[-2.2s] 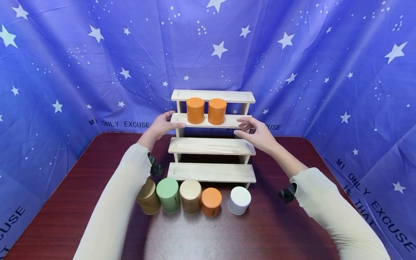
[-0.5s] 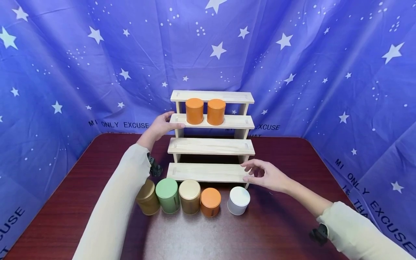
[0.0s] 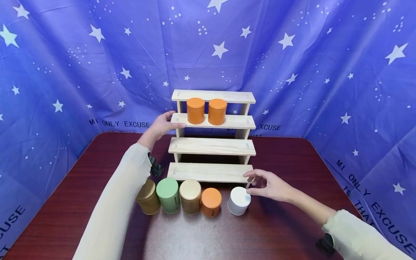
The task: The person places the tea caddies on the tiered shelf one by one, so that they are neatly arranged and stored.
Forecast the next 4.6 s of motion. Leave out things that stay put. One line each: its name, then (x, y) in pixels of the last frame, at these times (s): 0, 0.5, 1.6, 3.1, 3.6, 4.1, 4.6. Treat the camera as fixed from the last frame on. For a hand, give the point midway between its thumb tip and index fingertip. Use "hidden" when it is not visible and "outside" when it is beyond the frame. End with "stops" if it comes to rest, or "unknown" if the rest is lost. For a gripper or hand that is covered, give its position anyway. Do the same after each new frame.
white tea caddy: (239, 201) (239, 201) (239, 202) (242, 201) (251, 197) (257, 193) (261, 188)
right hand: (249, 186) (251, 192) (245, 199) (244, 201) (252, 198) (259, 194) (263, 189)

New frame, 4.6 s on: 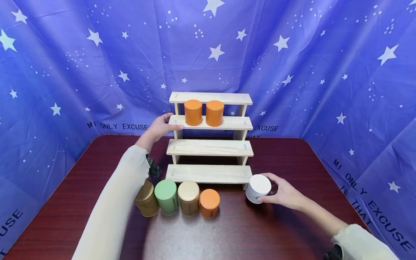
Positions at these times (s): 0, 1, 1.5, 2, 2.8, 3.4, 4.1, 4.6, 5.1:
white tea caddy: (258, 188) (266, 179) (265, 172) (263, 162) (258, 145) (254, 135) (247, 126) (246, 123) (246, 116)
right hand: (261, 189) (269, 179) (268, 172) (266, 162) (261, 144) (257, 133) (250, 124) (249, 120) (249, 115)

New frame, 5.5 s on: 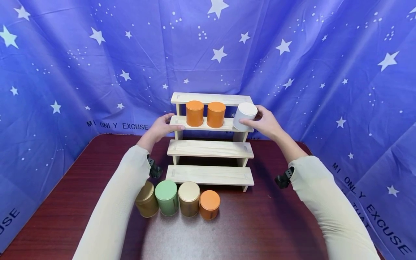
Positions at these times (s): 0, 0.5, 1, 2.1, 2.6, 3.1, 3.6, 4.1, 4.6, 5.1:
white tea caddy: (245, 116) (241, 114) (239, 114) (235, 115) stops
right hand: (248, 114) (245, 113) (242, 112) (239, 112) (238, 113) (241, 112) (249, 117) (248, 130) (243, 145) (237, 157)

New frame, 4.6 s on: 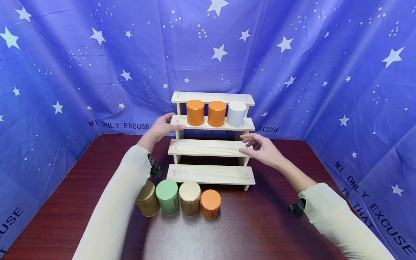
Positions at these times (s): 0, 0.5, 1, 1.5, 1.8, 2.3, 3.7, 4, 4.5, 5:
orange tea caddy: (211, 204) (211, 204) (211, 204) (211, 204) (211, 204) (211, 204) (211, 205) (214, 203) (220, 199) (228, 192)
right hand: (244, 144) (238, 156) (232, 171) (226, 186) (224, 193) (219, 200) (213, 206) (216, 204) (222, 200) (230, 192)

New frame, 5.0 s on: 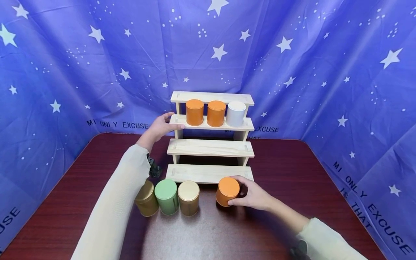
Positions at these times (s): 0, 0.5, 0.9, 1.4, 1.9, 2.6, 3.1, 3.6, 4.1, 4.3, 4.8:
orange tea caddy: (228, 192) (235, 183) (241, 173) (246, 162) (247, 155) (247, 147) (244, 141) (240, 139) (238, 139) stops
right hand: (230, 192) (239, 183) (245, 174) (249, 163) (251, 155) (251, 147) (247, 141) (243, 138) (241, 138) stops

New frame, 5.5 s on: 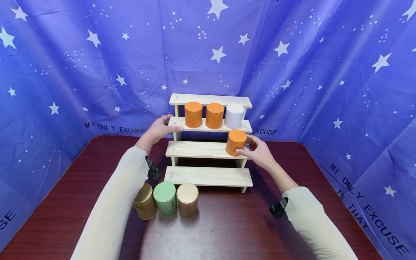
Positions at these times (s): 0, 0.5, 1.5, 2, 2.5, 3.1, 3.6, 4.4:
right hand: (242, 143) (247, 152) stops

